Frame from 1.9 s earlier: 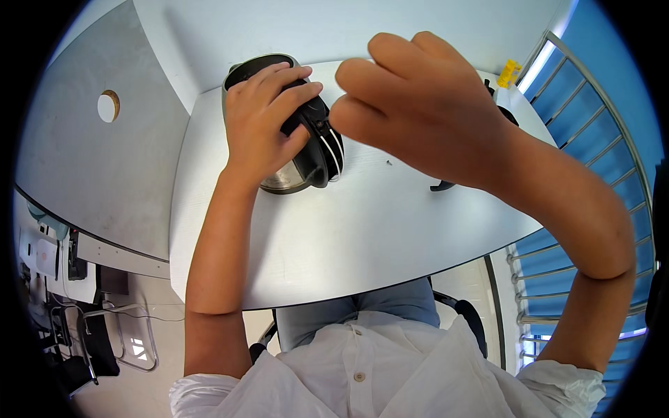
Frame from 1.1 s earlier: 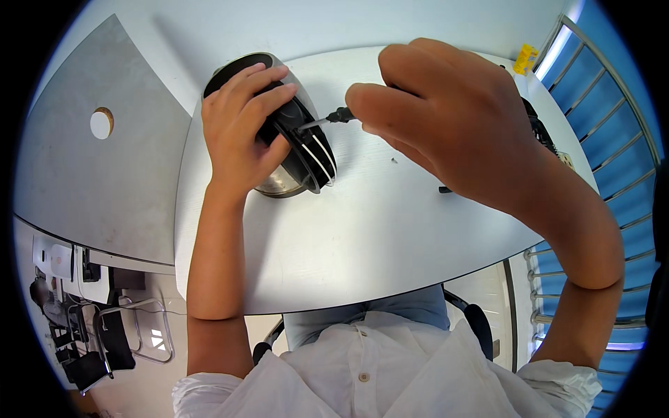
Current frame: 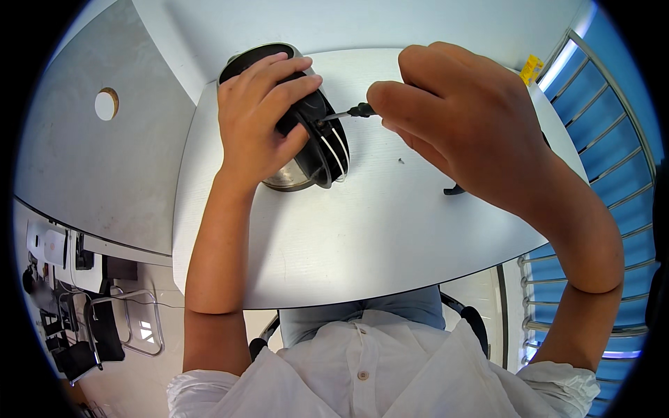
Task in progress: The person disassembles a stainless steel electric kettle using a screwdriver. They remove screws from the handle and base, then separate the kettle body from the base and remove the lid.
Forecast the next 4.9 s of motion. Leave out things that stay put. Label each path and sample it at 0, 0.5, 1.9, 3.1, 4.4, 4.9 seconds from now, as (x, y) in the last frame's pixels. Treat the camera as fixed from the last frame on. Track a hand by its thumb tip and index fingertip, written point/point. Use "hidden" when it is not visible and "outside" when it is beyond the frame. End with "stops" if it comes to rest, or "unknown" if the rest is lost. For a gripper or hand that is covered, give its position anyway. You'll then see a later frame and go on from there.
black-handled screwdriver: (376, 108) (376, 118) (366, 99) (378, 93) (363, 92) (361, 91)
right hand: (402, 118)/(397, 103) (404, 134)/(401, 120) (404, 98)/(372, 78) (399, 103)/(410, 77) (376, 109)/(398, 76) (360, 109)/(387, 73)

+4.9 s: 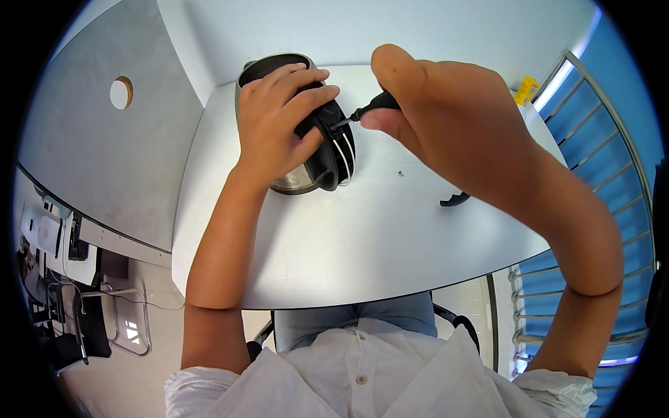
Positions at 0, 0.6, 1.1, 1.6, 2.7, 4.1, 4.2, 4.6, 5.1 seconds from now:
stainless steel electric kettle: (296, 129) (293, 129) (292, 128) (292, 129) (291, 129) (291, 127) (286, 129) (287, 125) (289, 116)
black-handled screwdriver: (377, 104) (374, 107) (378, 102) (377, 103) (384, 107) (404, 103) (439, 109) (480, 171) (432, 132)
left hand: (311, 119)/(332, 92) (307, 119)/(327, 91) (309, 120)/(329, 92) (310, 120)/(329, 92) (309, 120)/(329, 92) (305, 121)/(311, 89) (303, 117)/(310, 75) (324, 187)/(306, 150) (326, 138)/(336, 128)
right hand: (375, 120)/(400, 90) (390, 113)/(412, 89) (377, 116)/(401, 88) (389, 114)/(411, 90) (384, 122)/(409, 96) (408, 100)/(453, 110) (449, 112)/(490, 124) (495, 174)/(503, 178) (448, 135)/(435, 133)

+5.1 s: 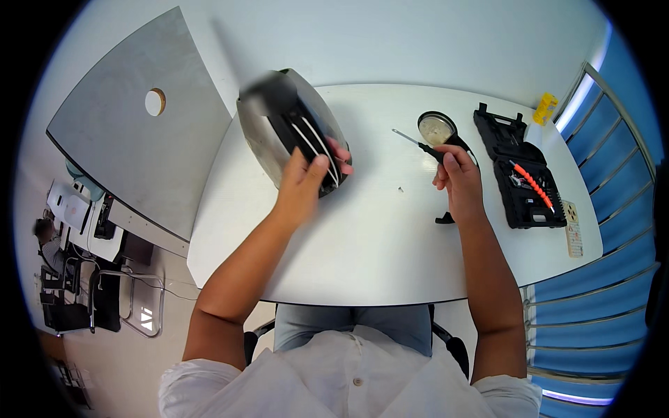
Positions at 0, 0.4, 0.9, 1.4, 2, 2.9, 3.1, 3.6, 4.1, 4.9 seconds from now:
stainless steel electric kettle: (293, 132) (298, 140) (284, 145) (255, 141) (237, 155) (247, 148) (249, 149) (249, 149) (254, 146) (291, 127)
black-handled screwdriver: (431, 150) (410, 174) (349, 198) (333, 184) (307, 124) (307, 141) (308, 141) (309, 148) (310, 155) (347, 118)
left hand: (320, 152)/(334, 144) (266, 136)/(322, 125) (270, 153)/(328, 144) (188, 148)/(212, 108) (196, 140)/(220, 117) (209, 142)/(243, 119) (207, 142)/(243, 119) (206, 143)/(243, 119) (227, 141)/(265, 121) (277, 69)/(294, 76)
right hand: (446, 154)/(434, 151) (425, 173)/(412, 165) (357, 166)/(299, 117) (352, 186)/(330, 173) (318, 134)/(315, 119) (314, 150)/(309, 138) (315, 151)/(310, 139) unknown

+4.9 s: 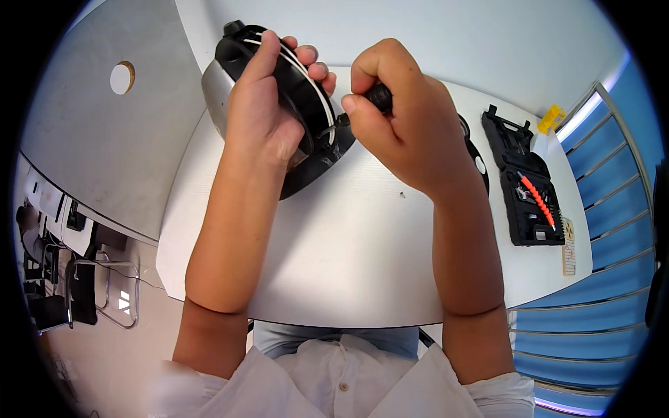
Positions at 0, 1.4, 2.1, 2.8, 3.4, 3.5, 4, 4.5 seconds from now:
stainless steel electric kettle: (278, 113) (291, 123) (294, 120) (301, 119) (288, 121) stops
black-handled screwdriver: (361, 110) (346, 90) (354, 90) (354, 102) (330, 105) (332, 101) (341, 102) (356, 98)
left hand: (266, 37)/(288, 47) (262, 47)/(312, 48) (266, 40)/(323, 38) (271, 42)/(322, 46) (261, 44)/(303, 45) (261, 43)/(309, 43) (273, 43)/(319, 49) (271, 42)/(320, 44)
right hand: (355, 100)/(366, 90) (387, 41)/(348, 29) (424, 27)/(358, 32) (426, 34)/(361, 53) (404, 43)/(325, 52) (405, 55)/(342, 53) (423, 47)/(363, 37) (447, 42)/(376, 24)

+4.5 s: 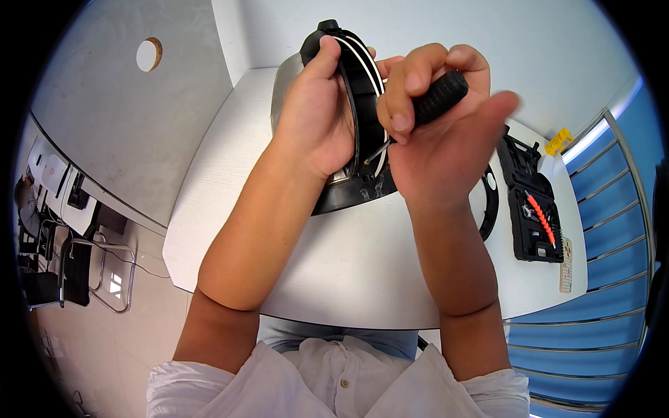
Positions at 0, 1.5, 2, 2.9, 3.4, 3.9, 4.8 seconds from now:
left hand: (321, 40)/(374, 52) (316, 40)/(360, 54) (306, 42)/(356, 51) (314, 39)/(364, 53) (316, 39)/(368, 51) stops
right hand: (503, 79)/(447, 49) (490, 81)/(436, 43) (472, 71)/(409, 56) (449, 68)/(414, 54) (468, 73)/(426, 52) (479, 69)/(442, 60) (472, 67)/(420, 35)

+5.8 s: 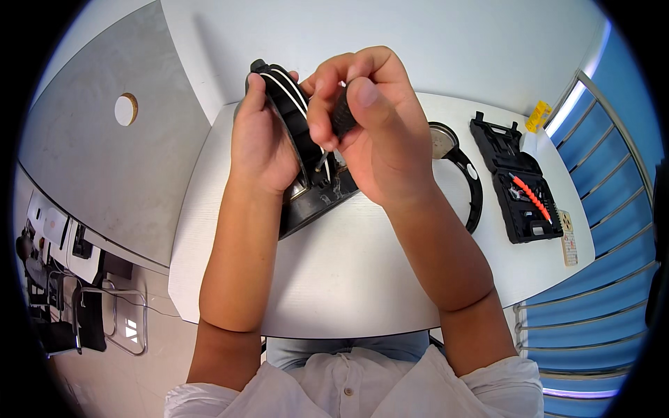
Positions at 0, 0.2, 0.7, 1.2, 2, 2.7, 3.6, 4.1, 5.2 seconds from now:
black-handled screwdriver: (339, 123) (335, 120) (338, 128) (358, 130) (408, 127) (383, 186) (378, 186) stops
left hand: (251, 78)/(294, 78) (251, 77)/(290, 79) (259, 73)/(303, 80) (261, 75)/(303, 78) stops
right hand: (370, 65)/(336, 73) (376, 66)/(321, 72) (371, 83)/(323, 78) (404, 94)/(352, 106) (384, 123)/(361, 123) (346, 175)/(353, 176) (344, 177)/(353, 172) (341, 177)/(347, 171) (347, 176)/(350, 171)

